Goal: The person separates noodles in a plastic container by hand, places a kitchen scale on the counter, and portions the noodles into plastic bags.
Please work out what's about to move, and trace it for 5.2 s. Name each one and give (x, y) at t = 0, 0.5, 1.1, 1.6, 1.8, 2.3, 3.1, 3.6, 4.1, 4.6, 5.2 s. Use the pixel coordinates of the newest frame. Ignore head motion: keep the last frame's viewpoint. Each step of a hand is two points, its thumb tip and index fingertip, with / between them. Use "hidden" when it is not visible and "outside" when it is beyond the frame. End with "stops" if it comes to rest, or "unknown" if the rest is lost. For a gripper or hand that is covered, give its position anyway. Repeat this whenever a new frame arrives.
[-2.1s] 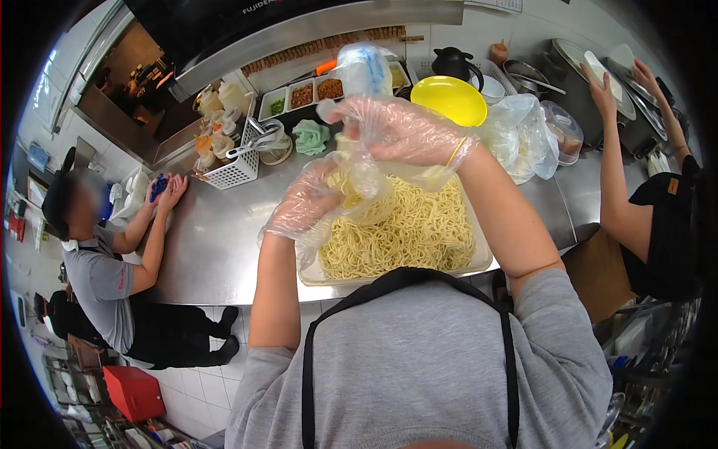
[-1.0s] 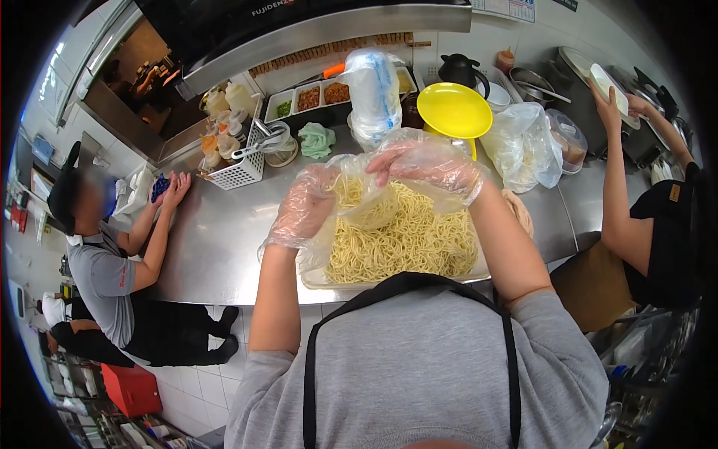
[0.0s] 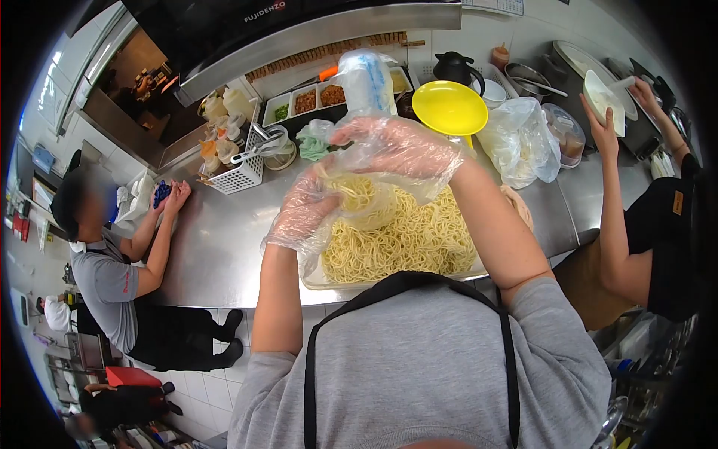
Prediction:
clear plastic bag of noodles: (363, 198) (380, 182) (462, 95) (462, 100) (464, 100) (443, 130) (372, 183) stops
loose yellow noodles: (398, 240) (398, 240) (398, 240) (398, 240) (398, 240) (398, 240) (398, 240) (421, 176) (430, 131) (417, 221) (407, 104)
left hand: (338, 200)/(335, 161) (372, 160)/(371, 130) (450, 51)/(449, 47) (448, 60)/(444, 57) (465, 73)/(453, 58) (417, 63)/(415, 57) (355, 208)/(350, 166) (361, 216)/(355, 170) (362, 220)/(353, 166) (359, 221)/(352, 171) (365, 223)/(356, 164)
right hand: (361, 167)/(344, 148) (418, 215)/(424, 209) (421, 216)/(425, 206) (420, 214)/(423, 208) (420, 214)/(424, 207) (434, 214)/(430, 203) (428, 188)/(425, 177) (443, 147)/(427, 136) (450, 88)/(421, 73) (439, 202)/(427, 185) (422, 34)/(404, 13)

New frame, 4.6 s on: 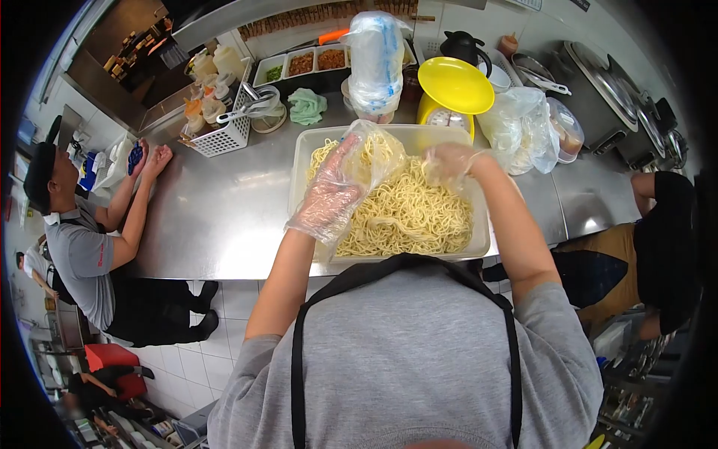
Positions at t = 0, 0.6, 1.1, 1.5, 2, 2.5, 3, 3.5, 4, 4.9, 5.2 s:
clear plastic bag of noodles: (376, 155) (379, 154) (371, 154) (381, 155) (371, 149) (380, 169) (379, 152) (384, 152) (390, 146) (455, 105) (481, 73)
loose yellow noodles: (413, 196) (444, 68) (361, 110) (409, 208) stops
left hand: (358, 191)/(354, 136) (366, 193)/(361, 129) (369, 177)/(347, 123) (385, 178)/(369, 123) (369, 157)/(348, 113) (392, 168)/(386, 146) (371, 158)/(366, 118) (351, 173)/(365, 129) (373, 165)/(365, 120) (449, 39)/(447, 34) (466, 18)/(465, 21)
right hand: (439, 179)/(427, 160) (470, 2)/outside (365, 103)/(361, 65) (378, 181)/(366, 153) (388, 175)/(381, 124) (452, 70)/(446, 61) (412, 145)/(400, 121) (407, 127)/(403, 83) (412, 126)/(399, 93) (420, 198)/(424, 185) (423, 197)/(430, 189)

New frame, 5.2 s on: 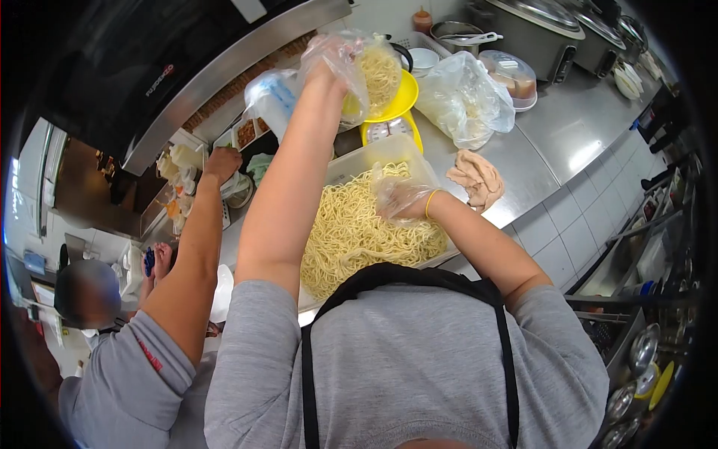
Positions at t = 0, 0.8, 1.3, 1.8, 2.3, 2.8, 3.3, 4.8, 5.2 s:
clear plastic bag of noodles: (377, 76) (374, 79) (363, 83) (338, 178) (318, 190) (326, 185) (330, 188) (336, 170) (325, 179)
left hand: (335, 33)/(334, 37) (342, 50)/(329, 45) (328, 48)/(323, 32) (317, 181)/(317, 164) (320, 192)/(304, 178) (350, 197)/(355, 199) (373, 202)/(373, 200) (341, 176)/(333, 163) (340, 182)/(331, 161)
right hand: (380, 218)/(389, 204) (380, 214)/(388, 203) (379, 210)/(379, 189) (367, 173)/(374, 138) (323, 174)/(338, 106) (326, 149)/(354, 86) (321, 141)/(351, 85) (288, 38)/(286, 28) (326, 180)/(327, 163)

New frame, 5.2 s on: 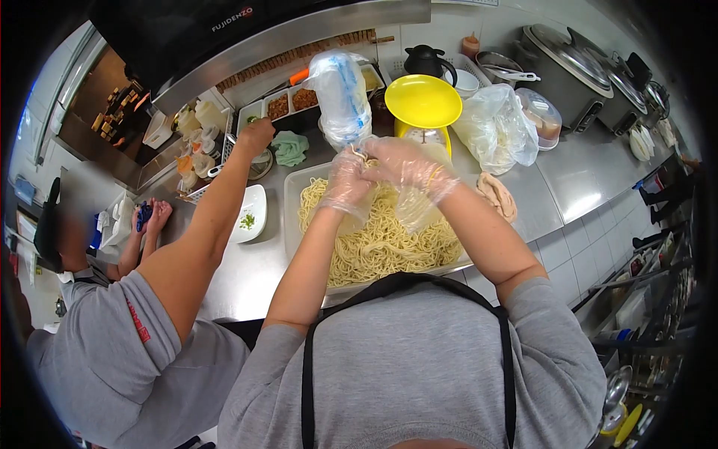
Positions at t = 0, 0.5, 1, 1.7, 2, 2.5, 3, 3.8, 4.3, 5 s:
clear plastic bag of noodles: (365, 168) (378, 167) (375, 174) (382, 169) (433, 91) (439, 90) (448, 91) (451, 92) (446, 98) (438, 106)
left hand: (378, 174)/(375, 152) (379, 177)/(373, 156) (354, 154)/(350, 147) (350, 115)/(363, 105) (394, 34)/(399, 27) (418, 45)/(404, 40) (414, 53)/(412, 37) (444, 70)/(430, 54) unknown
right hand: (369, 168)/(372, 153) (423, 38)/(409, 36) (406, 179)/(397, 163) (412, 156)/(409, 150) (454, 56)/(455, 52) (456, 67)/(453, 59) (452, 51)/(450, 39) (425, 19)/(427, 21) unknown

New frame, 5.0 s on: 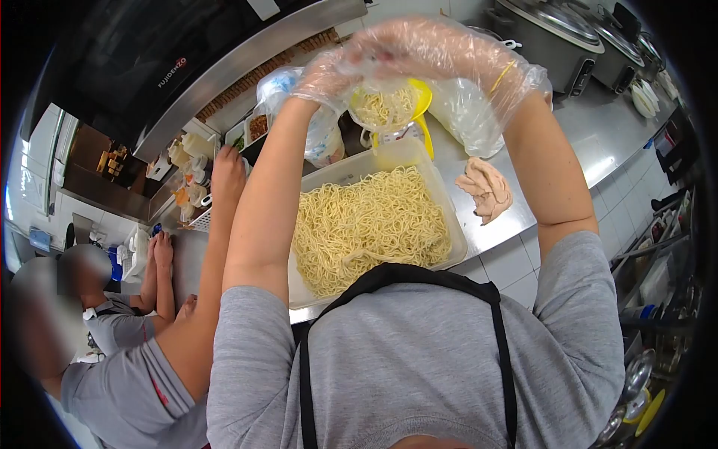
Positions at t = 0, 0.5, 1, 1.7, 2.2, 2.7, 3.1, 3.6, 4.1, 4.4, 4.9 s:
clear plastic bag of noodles: (384, 103) (384, 101) (385, 102) (315, 219) (294, 231) (279, 228) (254, 229) (284, 217) (292, 212) (277, 213) (277, 213)
empty clear plastic bag: hidden hidden hidden hidden hidden hidden hidden hidden (279, 115) (266, 98) (321, 156)
left hand: (360, 68)/(354, 54) (366, 99)/(348, 71) (364, 101)/(332, 66) (293, 150)/(298, 142) (264, 211)/(249, 184) (256, 208)/(248, 198) (219, 199)/(212, 199) (248, 203)/(239, 195) (309, 219)/(298, 195) (313, 216)/(281, 178) (288, 198)/(272, 169)
right hand: (367, 87)/(351, 66) (399, 244)/(386, 219) (394, 240)/(384, 213) (397, 238)/(381, 211) (336, 208)/(329, 201) (293, 148)/(295, 147) (322, 266)/(311, 246) (287, 169)/(274, 146) (264, 93)/(252, 84) (251, 55)/(239, 51) (373, 89)/(375, 77)

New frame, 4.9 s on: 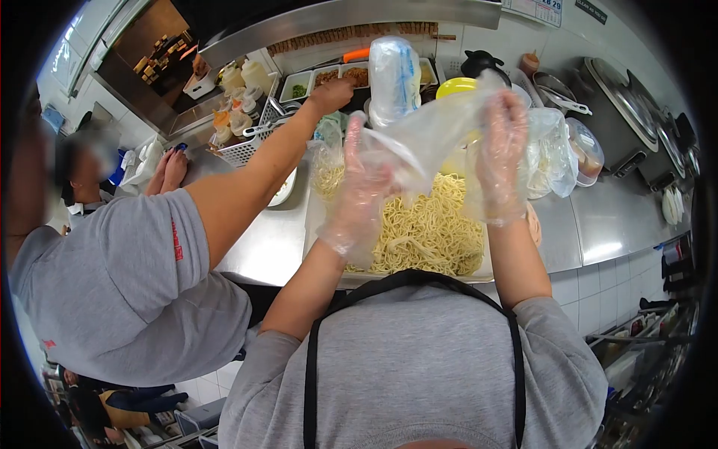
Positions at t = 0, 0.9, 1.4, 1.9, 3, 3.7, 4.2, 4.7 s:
empty clear plastic bag: (426, 135) (369, 151) (360, 152) (362, 152) (398, 154) (388, 143) (383, 142) (374, 135)
loose yellow noodles: (424, 227) (412, 221) (406, 225) (419, 206) (414, 218) (414, 227) (448, 182) (430, 209)
left hand: (386, 159)/(364, 124) (339, 169)/(347, 143) (335, 172)/(334, 146) (338, 172)/(335, 150) (386, 211)/(379, 165) (389, 204)/(375, 157) (389, 202)/(371, 154) (381, 197)/(362, 150)
right hand: (496, 99)/(498, 90) (402, 249)/(388, 232) (442, 213)/(436, 193) (451, 192)/(438, 177) (434, 209)/(421, 190) (466, 243)/(440, 212) (468, 171)/(459, 134) (451, 198)/(431, 175)

